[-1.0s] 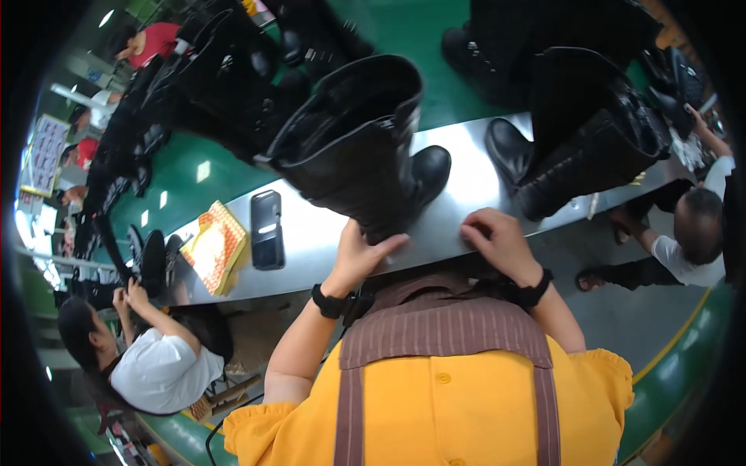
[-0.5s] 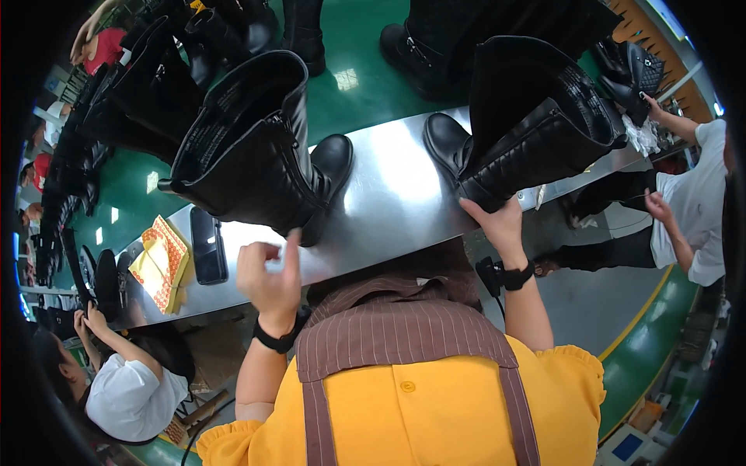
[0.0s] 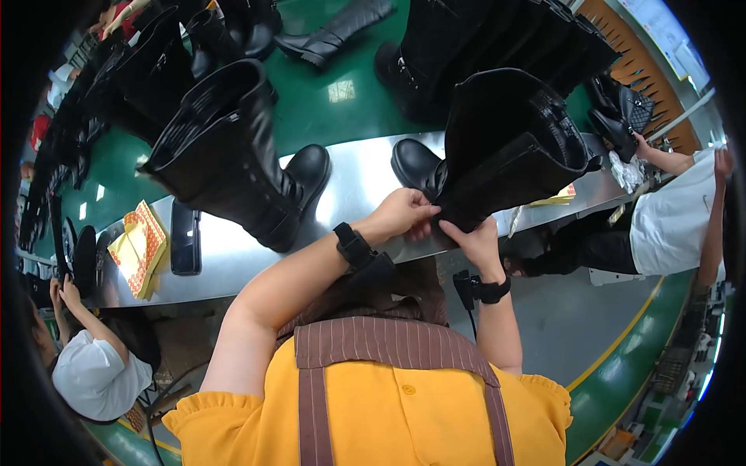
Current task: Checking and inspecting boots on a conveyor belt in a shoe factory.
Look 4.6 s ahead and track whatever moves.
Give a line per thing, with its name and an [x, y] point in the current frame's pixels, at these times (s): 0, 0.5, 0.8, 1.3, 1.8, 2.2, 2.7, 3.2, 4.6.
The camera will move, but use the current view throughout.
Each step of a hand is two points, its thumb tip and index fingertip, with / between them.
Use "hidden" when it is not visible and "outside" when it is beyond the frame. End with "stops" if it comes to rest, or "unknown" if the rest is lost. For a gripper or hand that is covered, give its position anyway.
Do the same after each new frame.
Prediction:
black quilted tall boot: [239, 177] [239, 177] [239, 177] [239, 177] [232, 181] [236, 184] [334, 236] [275, 256] [220, 272]
black quilted tall boot: [495, 163] [493, 174] [491, 174] [494, 162] [442, 181] [434, 172] [445, 226] [421, 251] [325, 281]
left hand: [437, 207]/[429, 213] [435, 212]/[421, 227] [446, 198]/[437, 223] [304, 275]/[285, 271] [304, 214]/[298, 192] [308, 210]/[316, 187] [284, 174]/[297, 157] [269, 171]/[319, 168] [259, 182]/[323, 184]
right hand: [442, 225]/[452, 208] [440, 234]/[446, 209] [441, 230]/[447, 209] [448, 218]/[454, 193] [397, 215]/[394, 192] [410, 204]/[381, 191] [385, 195]/[379, 174] [399, 183]/[380, 169] [295, 136]/[282, 121]

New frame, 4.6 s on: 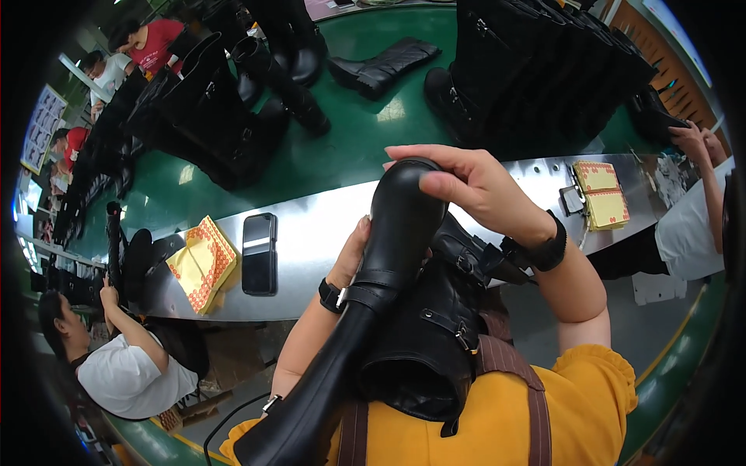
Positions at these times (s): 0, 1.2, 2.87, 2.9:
black quilted tall boot: [356, 315] [305, 284] [369, 136] [369, 135]
black quilted tall boot: [441, 315] [505, 224] [448, 117] [448, 118]
left hand: [358, 213]/[416, 216] [345, 197]/[398, 206] [343, 214]/[365, 193] [344, 215]/[364, 194]
right hand: [417, 178]/[391, 158] [479, 220]/[468, 201] [488, 194]/[459, 183] [487, 196]/[459, 185]

